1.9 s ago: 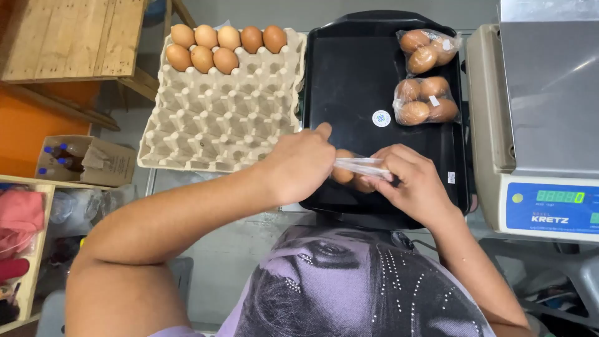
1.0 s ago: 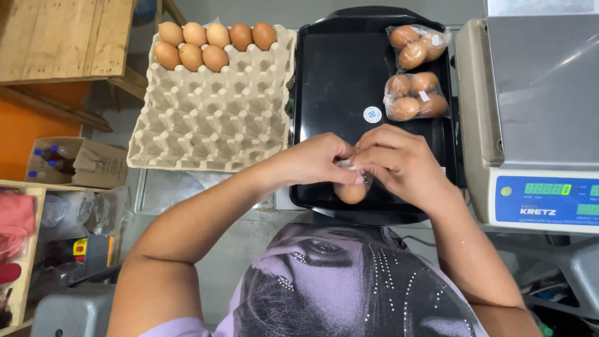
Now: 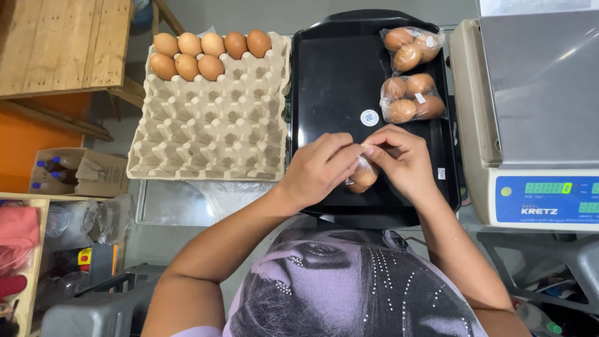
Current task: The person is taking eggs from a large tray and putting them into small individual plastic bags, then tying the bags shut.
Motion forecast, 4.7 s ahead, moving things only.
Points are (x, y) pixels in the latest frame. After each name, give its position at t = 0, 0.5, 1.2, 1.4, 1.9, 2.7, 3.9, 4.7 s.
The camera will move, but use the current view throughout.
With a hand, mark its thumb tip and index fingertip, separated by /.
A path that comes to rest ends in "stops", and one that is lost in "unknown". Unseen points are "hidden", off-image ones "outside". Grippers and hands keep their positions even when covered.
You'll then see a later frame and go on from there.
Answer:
clear bag of four brown eggs: (359, 174) (354, 168) (349, 174) (348, 172) (351, 172) (372, 176) (352, 163) (350, 160)
left hand: (355, 157)/(358, 149) (358, 159)/(355, 159) (350, 152)/(354, 160) (341, 150)/(352, 155) (337, 165)/(357, 158) (377, 149)/(378, 143) (354, 149)/(359, 144) (349, 141)/(341, 145)
right hand: (366, 146)/(363, 146) (359, 167)/(363, 155) (361, 160)/(363, 147) (356, 163)/(367, 155) (369, 170)/(374, 171) (380, 147)/(376, 151) (359, 146)/(359, 145) (353, 149)/(359, 144)

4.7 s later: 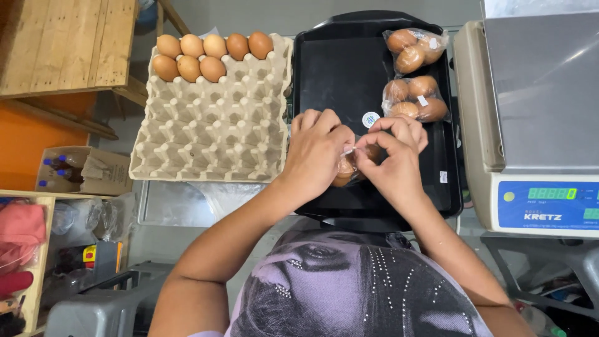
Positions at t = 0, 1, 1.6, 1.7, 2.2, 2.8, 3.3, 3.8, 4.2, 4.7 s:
clear bag of four brown eggs: (352, 164) (352, 164) (357, 176) (357, 173) (355, 171) (390, 157) (419, 147) stops
small clear plastic bag: hidden hidden hidden hidden hidden hidden hidden hidden (227, 202) (198, 196)
left hand: (350, 145)/(343, 149) (359, 158)/(359, 153) (360, 164)/(352, 167) (355, 162)/(350, 164) (352, 161)/(346, 163) (374, 201)/(362, 133) (402, 177)/(402, 124) (208, 190)/(204, 197) (204, 207)/(204, 219) (149, 175)/(157, 178)
right hand: (355, 153)/(360, 148) (358, 159)/(362, 158) (367, 162)/(371, 163) (373, 159)/(375, 154) (360, 152)/(361, 157) (439, 151)/(434, 153) (416, 173)/(439, 149) (377, 170)/(381, 152) (346, 177)/(344, 172) (355, 175)/(348, 171)

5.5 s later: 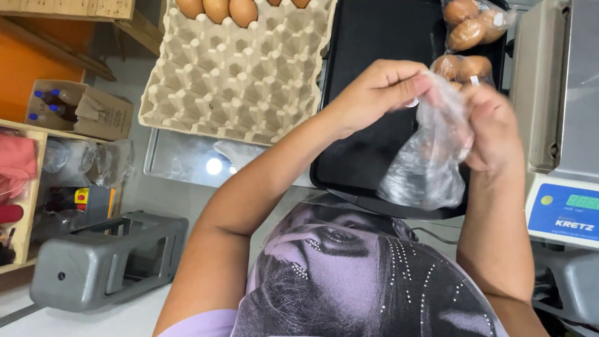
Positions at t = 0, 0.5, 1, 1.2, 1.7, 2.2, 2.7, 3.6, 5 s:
small clear plastic bag: (429, 145) (436, 166) (382, 144) (374, 146) (361, 132) (359, 134) (368, 130) (364, 138) (364, 138)
brown egg: (300, 2) (300, 2) (300, 2) (300, 2) (300, 2) outside (365, 92) (378, 144) (376, 145)
brown egg: outside outside outside outside outside outside outside outside (354, 135)
left hand: (430, 80)/(431, 106) (416, 162)/(409, 171) (357, 149)/(343, 143) (348, 144)/(339, 141) (340, 153)/(335, 139) (293, 2)/outside (366, 107)/(366, 73) (271, 10)/outside (340, 154)/(380, 95)
right hand: (484, 109)/(458, 110) (471, 156)/(450, 156) (384, 172)/(393, 171) (384, 176)/(378, 161) (372, 157)/(378, 151) (382, 150)/(379, 140) (377, 150)/(401, 126) (370, 160)/(386, 117) (367, 163)/(381, 115)

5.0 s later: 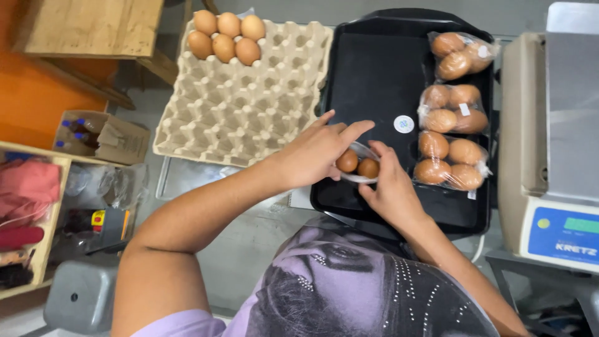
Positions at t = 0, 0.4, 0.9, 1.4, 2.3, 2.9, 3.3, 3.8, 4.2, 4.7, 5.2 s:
small clear plastic bag: (357, 163) (354, 159) (354, 158) (358, 160) (362, 163) (370, 159) (363, 160) (362, 163) (361, 158) stops
brown egg: (247, 51) (252, 51) (260, 52) (358, 155) (357, 156) (367, 164) (366, 163) stops
pale tan egg: (253, 27) (253, 27) (253, 27) (253, 27) (253, 27) (253, 27) (253, 27) (255, 25) (279, 29) (250, 20) (255, 30)
left hand: (334, 178)/(368, 124) (235, 52)/(242, 45) (269, 70)/(258, 35) (354, 175)/(356, 142) (346, 176)/(350, 144) (357, 156)/(351, 149) (347, 166)/(354, 138) (253, 38)/(259, 24) (285, 49)/(279, 17) (251, 31)/(246, 17) (336, 165)/(349, 131)
right hand: (361, 186)/(372, 141) (364, 181)/(374, 141) (361, 181)/(373, 142) (367, 179)/(381, 155) (382, 168)/(385, 165) (360, 197)/(392, 127) (358, 176)/(367, 130) (353, 176)/(367, 143) (352, 174)/(367, 140) (353, 177)/(367, 142) (352, 177)/(366, 145)

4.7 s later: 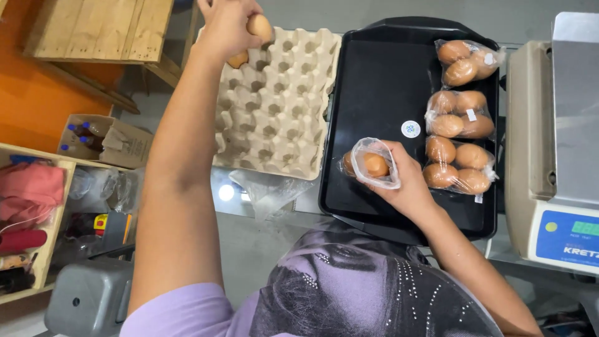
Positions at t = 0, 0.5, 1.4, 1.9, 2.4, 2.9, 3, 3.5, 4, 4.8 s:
small clear plastic bag: (371, 164) (371, 161) (375, 177) (376, 170) (392, 168) (398, 179) (397, 178) (383, 184) (380, 182) (381, 195)
brown egg: (375, 165) (374, 164) (372, 177) hidden hidden hidden hidden hidden hidden hidden
left hand: (260, 40)/(256, 26) (347, 169)/(359, 136) (345, 163)/(344, 153) (363, 170)/(389, 148) (392, 176)/(388, 174) (390, 159)/(390, 156) (390, 162)/(386, 163) (386, 170)/(388, 175) (381, 173)/(386, 168) (389, 170)/(392, 166)
right hand: (361, 181)/(374, 147) (359, 181)/(373, 150) (393, 172)/(418, 186) (394, 184)/(393, 186) (392, 160)/(389, 162) (394, 162)/(390, 159) (395, 168)/(392, 166) (386, 170)/(393, 165) (392, 166)/(398, 170) (391, 170)/(386, 172)

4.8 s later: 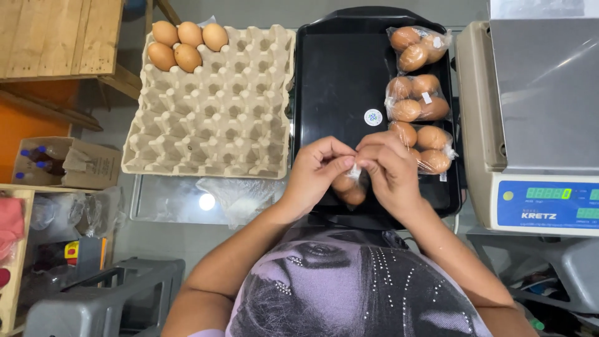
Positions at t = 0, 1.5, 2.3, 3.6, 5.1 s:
small clear plastic bag: (351, 183) (351, 172) (361, 155) (364, 57) (364, 57)
small clear plastic bag: (241, 197) (241, 197) (241, 197) (242, 194) (435, 183)
left hand: (356, 158)/(359, 153) (357, 170)/(355, 165) (373, 162)/(361, 125) (223, 204)/(210, 228) (420, 146)/(403, 141)
right hand: (357, 157)/(353, 160) (356, 167)/(361, 166) (396, 137)/(398, 129) (365, 177)/(371, 166) (477, 155)/(461, 157)

